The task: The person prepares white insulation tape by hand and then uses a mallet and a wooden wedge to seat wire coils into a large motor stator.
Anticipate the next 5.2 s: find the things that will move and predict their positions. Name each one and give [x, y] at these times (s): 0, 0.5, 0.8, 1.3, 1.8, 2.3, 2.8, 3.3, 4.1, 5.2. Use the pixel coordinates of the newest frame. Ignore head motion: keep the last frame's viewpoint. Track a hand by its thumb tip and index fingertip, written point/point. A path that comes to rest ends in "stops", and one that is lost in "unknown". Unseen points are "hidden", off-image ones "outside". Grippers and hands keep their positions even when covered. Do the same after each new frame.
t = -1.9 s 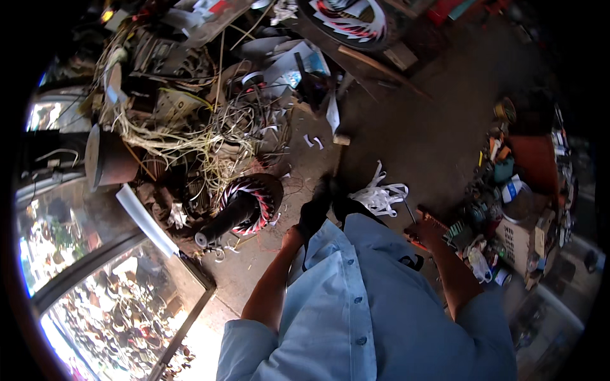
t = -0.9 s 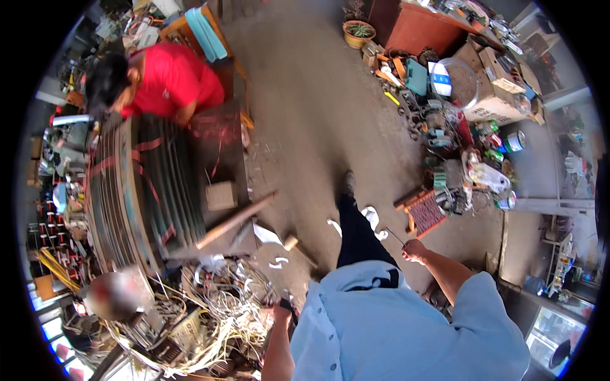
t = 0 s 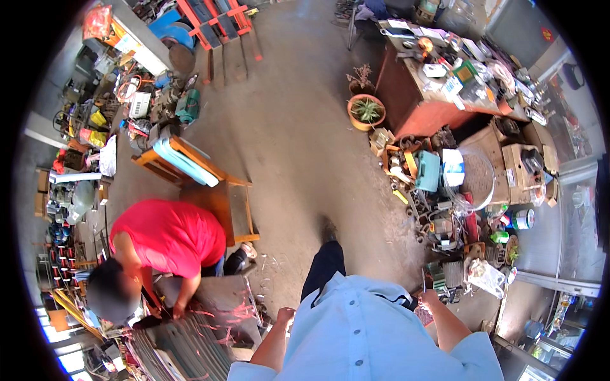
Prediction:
long metal scissors: [423, 282] [396, 185] [378, 113] [314, 69] [262, 60] [190, 65] [177, 79] [147, 112] [125, 134] [124, 164]
left hand: [294, 308]/[294, 313] [272, 163]/[275, 166] [279, 229]/[282, 232] [258, 159]/[263, 162] [222, 143]/[226, 145] [202, 128]/[208, 130] [189, 142]/[194, 143] [177, 153]/[180, 152] [150, 163]/[155, 163] [157, 165]/[163, 164]
right hand: [417, 293]/[418, 297] [406, 197]/[403, 193] [380, 123]/[381, 125] [318, 71]/[316, 70] [269, 61]/[268, 59] [198, 66]/[199, 63] [184, 79]/[185, 75] [151, 107]/[152, 106] [125, 132]/[128, 129] [124, 158]/[126, 160]

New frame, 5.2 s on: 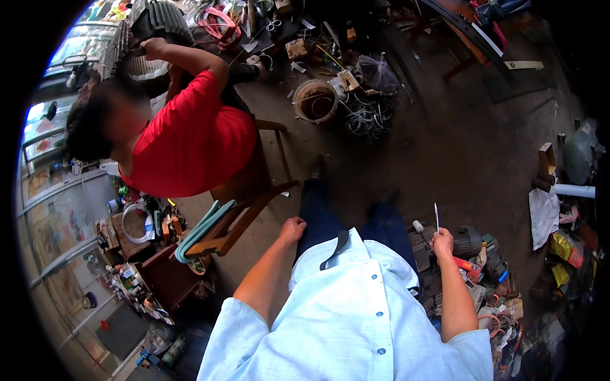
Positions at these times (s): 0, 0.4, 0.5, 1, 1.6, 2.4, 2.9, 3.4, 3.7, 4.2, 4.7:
long metal scissors: [437, 220] [383, 224] [373, 216] [360, 207] [357, 205] [354, 199] [355, 199] [354, 198] [354, 199] [368, 182] [316, 173]
thin red copper wire: hidden hidden hidden hidden hidden hidden hidden hidden hidden [328, 123] [342, 177]
left hand: [305, 223]/[304, 222] [306, 166]/[306, 167] [306, 155]/[305, 156] [308, 112]/[309, 113] [312, 98]/[312, 99] [306, 95]/[306, 94] [307, 96]/[306, 97] [303, 97]/[303, 96] [300, 96]/[297, 95] [326, 137]/[325, 140] [323, 210]/[320, 212]
right hand: [435, 233]/[435, 229] [387, 235]/[388, 233] [378, 226]/[379, 224] [366, 217]/[367, 211] [363, 212]/[365, 208] [359, 205]/[361, 201] [360, 204]/[361, 201] [359, 205]/[361, 201] [361, 207]/[363, 202] [372, 196]/[370, 190] [322, 200]/[323, 200]

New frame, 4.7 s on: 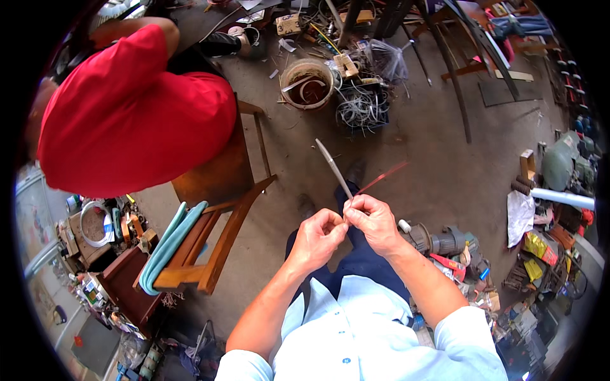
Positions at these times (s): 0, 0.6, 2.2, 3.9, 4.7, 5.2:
long metal scissors: [337, 174] [296, 380] [68, 289] [69, 85] [156, 16] [159, 22]
thin red copper wire: [374, 182] [310, 335] [95, 297] [71, 132] [73, 107] [71, 86]
left hand: [347, 225]/[342, 227] [300, 349]/[295, 352] [107, 307]/[109, 309] [69, 142]/[70, 144] [70, 116]/[70, 118] [68, 95]/[69, 98]
right hand: [347, 211]/[346, 211] [313, 333]/[318, 337] [85, 293]/[87, 291] [76, 95]/[79, 88] [161, 26]/[164, 27] [163, 33]/[166, 35]

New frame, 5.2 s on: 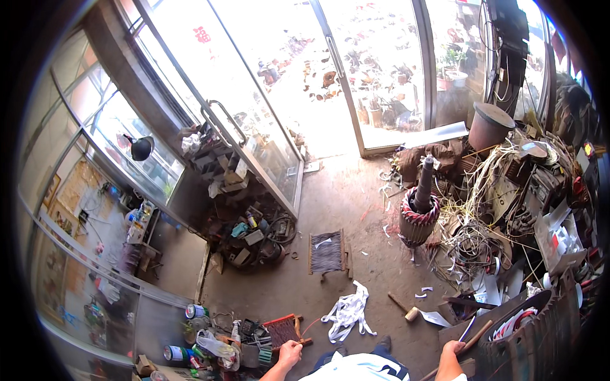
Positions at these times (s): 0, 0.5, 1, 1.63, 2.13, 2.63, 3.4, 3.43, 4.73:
thin red copper wire: [307, 329] [296, 349] [320, 346] [341, 329] [364, 255] [386, 218] hidden hidden [399, 254]
left hand: [303, 344]/[303, 346] [299, 356]/[298, 359] [321, 350]/[320, 352] [320, 340]/[319, 340] [353, 269]/[348, 274] [373, 222]/[369, 225] [347, 205]/[346, 205] [347, 205]/[346, 205] [387, 220]/[390, 219]
right hand: [463, 342]/[461, 343] [460, 335]/[462, 334] [320, 343]/[321, 341] [364, 309]/[362, 310] [372, 239]/[367, 240] [401, 208]/[398, 208] [367, 251]/[365, 252] [364, 251]/[362, 252] [395, 261]/[397, 260]

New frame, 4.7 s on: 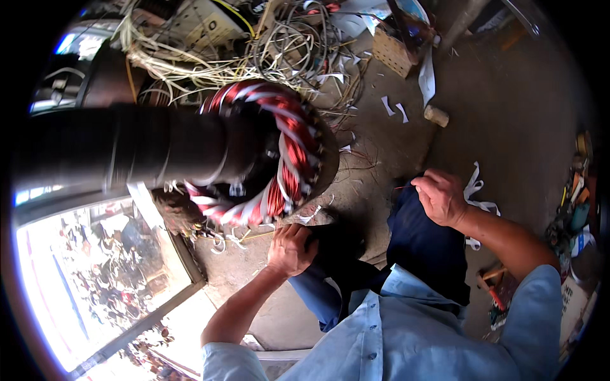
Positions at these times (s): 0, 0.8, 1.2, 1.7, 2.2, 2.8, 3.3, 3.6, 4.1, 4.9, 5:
thin red copper wire: [399, 188] [404, 236] [407, 234] [415, 233] [420, 227] [425, 218] [407, 227] [418, 226] [422, 234] stops
left hand: [314, 243]/[309, 236] [310, 282]/[305, 281] [307, 279]/[307, 281] [317, 274]/[315, 276] [320, 268]/[318, 270] [323, 265]/[320, 270] [308, 274]/[307, 280] [313, 274]/[311, 280] [312, 280]/[310, 287] stops
right hand: [421, 190]/[418, 185] [419, 237]/[418, 234] [427, 233]/[424, 231] [431, 231]/[427, 226] [439, 224]/[434, 217] [440, 221]/[436, 216] [425, 230]/[426, 225] [433, 229]/[431, 225] stops

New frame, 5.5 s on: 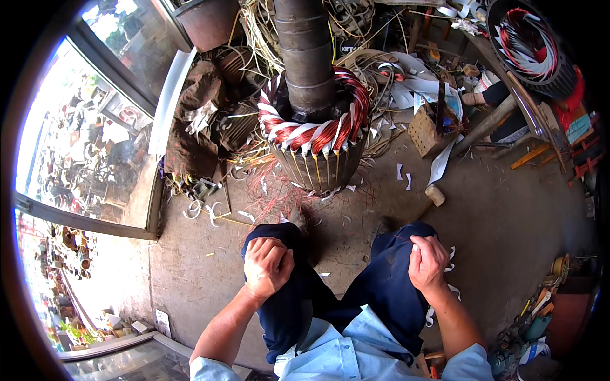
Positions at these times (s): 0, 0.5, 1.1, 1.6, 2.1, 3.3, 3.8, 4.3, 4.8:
thin red copper wire: [403, 245] [401, 245] [398, 238] [398, 238] [401, 238] [516, 118] hidden hidden hidden
long wooden stick: [539, 109] [539, 109] [539, 109] [539, 109] [539, 109] [539, 109] [539, 118] [538, 120] [400, 177]
left hand: [286, 252]/[284, 254] [284, 252]/[281, 255] [281, 251]/[280, 255] [280, 249]/[280, 254] [287, 248]/[288, 241] [345, 236]/[349, 222] [372, 262]/[374, 253] [378, 265]/[379, 256] [421, 258]/[396, 197]
right hand: [418, 245]/[416, 237] [415, 245]/[413, 237] [410, 250]/[412, 240] [411, 250]/[415, 240] [411, 252]/[415, 240] [530, 144]/[528, 141] [549, 133]/[549, 130] [558, 162]/[562, 152] [471, 224]/[476, 204]

